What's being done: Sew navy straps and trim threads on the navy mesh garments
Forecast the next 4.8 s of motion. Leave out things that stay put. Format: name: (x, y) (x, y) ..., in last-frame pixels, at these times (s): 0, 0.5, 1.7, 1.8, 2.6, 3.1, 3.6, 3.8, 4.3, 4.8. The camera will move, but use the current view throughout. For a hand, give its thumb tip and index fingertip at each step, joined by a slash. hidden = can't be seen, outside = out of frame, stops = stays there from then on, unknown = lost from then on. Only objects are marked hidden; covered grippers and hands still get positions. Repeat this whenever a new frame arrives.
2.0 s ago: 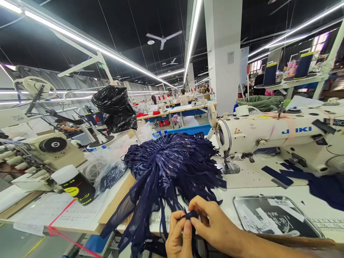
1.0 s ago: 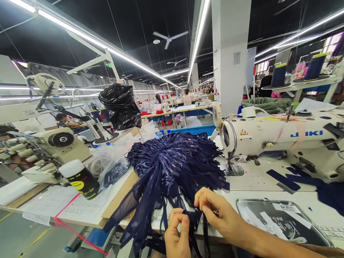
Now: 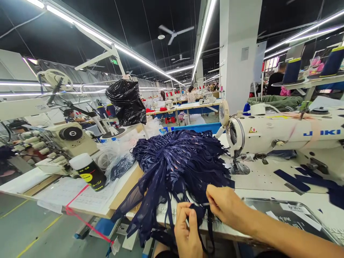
navy mesh garment with straps: (196, 212) (185, 209) (186, 211) (187, 211) (172, 216) (196, 218) (205, 205) (207, 207) (204, 205) (189, 197)
left hand: (189, 213)/(195, 222) (174, 212)/(179, 214) (183, 210)/(184, 216) (184, 211)/(184, 216) (165, 216)/(169, 217) (192, 227)/(194, 218) (195, 203)/(203, 196) (197, 206)/(205, 199) (204, 206)/(206, 209) (189, 197)/(190, 196)
right hand: (213, 207)/(211, 214) (212, 199)/(209, 202) (196, 200)/(196, 207) (195, 205)/(197, 209) (210, 249)/outside (229, 201)/(221, 206) (217, 223)/(222, 218) (238, 237)/(235, 239) (229, 246)/(219, 226) (214, 210)/(194, 194)

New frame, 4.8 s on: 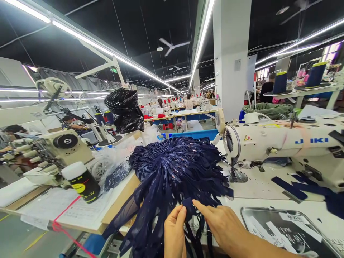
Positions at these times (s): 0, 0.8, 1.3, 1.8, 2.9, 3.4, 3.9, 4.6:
navy mesh garment with straps: (188, 206) (189, 209) (188, 209) (187, 209) (188, 208) (195, 205) (188, 212) (194, 210)
small brown-handled thread trimming tool: hidden hidden hidden hidden hidden (225, 241) (239, 224) hidden
left hand: (188, 207)/(189, 206) (188, 209)/(189, 212) (188, 209)/(188, 213) (188, 207)/(188, 215) (189, 208)/(191, 213) (198, 206)/(200, 210) (185, 216)/(185, 227) (193, 212)/(191, 211)
right hand: (213, 221)/(193, 203) (212, 224)/(193, 205) (211, 229)/(191, 205) (208, 228)/(190, 206) (196, 213)/(186, 205) (201, 203)/(188, 203) (226, 183)/(215, 181) (198, 201)/(203, 213)

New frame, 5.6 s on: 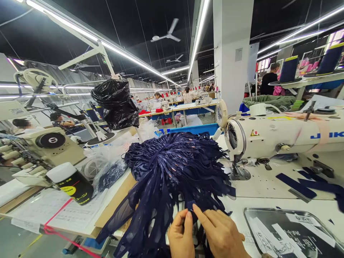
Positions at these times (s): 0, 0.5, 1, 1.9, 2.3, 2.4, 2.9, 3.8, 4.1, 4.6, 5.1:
navy mesh garment with straps: (190, 207) (191, 208) (190, 212) (202, 237) (179, 221) (185, 218) (191, 219) (191, 218) (191, 220) (190, 219) (193, 219)
small brown-handled thread trimming tool: (241, 237) (242, 237) (241, 226) hidden hidden hidden hidden (247, 243) (245, 232) (240, 236) (243, 240)
left hand: (190, 213)/(190, 214) (189, 213)/(192, 215) (189, 215)/(190, 215) (204, 242)/outside (176, 217)/(178, 228) (182, 217)/(185, 223) (187, 216)/(189, 225) (190, 218)/(190, 228) (188, 218)/(189, 229) (188, 218)/(190, 227) (191, 217)/(194, 227)
right hand: (205, 220)/(193, 205) (207, 218)/(195, 206) (206, 221)/(194, 210) (214, 238)/(203, 235) (234, 212)/(221, 211) (206, 216)/(201, 217) (205, 220)/(194, 211) (208, 226)/(196, 213) (208, 229)/(194, 216) (207, 226)/(193, 217) (202, 223)/(191, 213)

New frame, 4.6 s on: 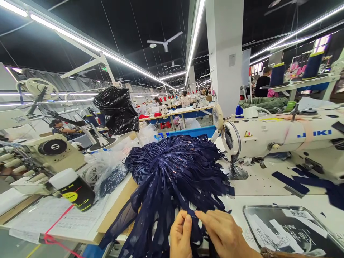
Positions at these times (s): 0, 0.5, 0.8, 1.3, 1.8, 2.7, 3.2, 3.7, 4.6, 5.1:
navy mesh garment with straps: (192, 217) (195, 217) (197, 218) (182, 224) (188, 226) (191, 223) (192, 223) (191, 224) (194, 228) (204, 236)
small brown-handled thread trimming tool: (239, 229) (241, 233) (243, 235) (245, 239) hidden hidden hidden hidden hidden hidden
left hand: (190, 216)/(193, 226) (193, 216)/(196, 226) (197, 218)/(198, 228) (175, 218)/(177, 231) (184, 223)/(186, 231) (186, 220)/(185, 232) (194, 227)/(197, 234) (183, 219)/(186, 231) (189, 232)/(193, 227) (206, 248)/(197, 233)
right hand: (208, 222)/(195, 215) (203, 221)/(193, 212) (199, 220)/(191, 212) (231, 198)/(221, 198) (195, 223)/(198, 232) (202, 231)/(198, 239) (206, 234)/(208, 248) (202, 224)/(203, 230) (204, 230)/(198, 235) (214, 241)/(212, 249)

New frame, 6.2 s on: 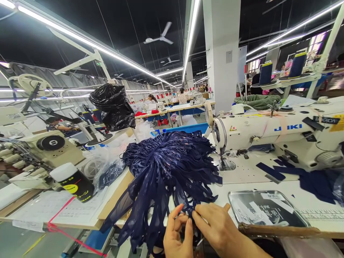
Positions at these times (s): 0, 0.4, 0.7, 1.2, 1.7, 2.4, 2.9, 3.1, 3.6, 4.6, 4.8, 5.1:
navy mesh garment with straps: (188, 213) (189, 219) (189, 221) (185, 214) (186, 216) (185, 213) (185, 213) (182, 212) stops
small brown-handled thread trimming tool: (226, 209) (223, 211) (220, 213) hidden hidden hidden hidden hidden (228, 219) (225, 218) (223, 223) (225, 224)
left hand: (189, 219)/(181, 208) (189, 218)/(182, 214) (191, 226)/(184, 225) (183, 217)/(177, 206) (182, 216)/(184, 229) (178, 212)/(179, 227) (179, 211)/(182, 224) (176, 210)/(179, 218) (176, 214)/(179, 222) stops
right hand: (202, 222)/(192, 221) (199, 211)/(201, 222) (199, 227)/(206, 238) (210, 218)/(208, 223) (189, 213)/(194, 221) (197, 211)/(193, 215) (193, 210)/(192, 216) (193, 208)/(189, 197) (197, 215)/(184, 211) (192, 217)/(184, 215) (192, 217)/(184, 220) (192, 218)/(182, 214)

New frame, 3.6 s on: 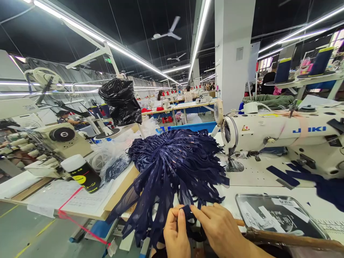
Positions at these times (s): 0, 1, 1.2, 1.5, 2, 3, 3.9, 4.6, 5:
right hand: (204, 214)/(191, 209) (199, 216)/(189, 213) (198, 216)/(190, 218) (198, 217)/(188, 212) (200, 217)/(188, 210) (197, 217)/(194, 224) (195, 214)/(191, 222) (195, 210)/(187, 207) (198, 222)/(192, 234)

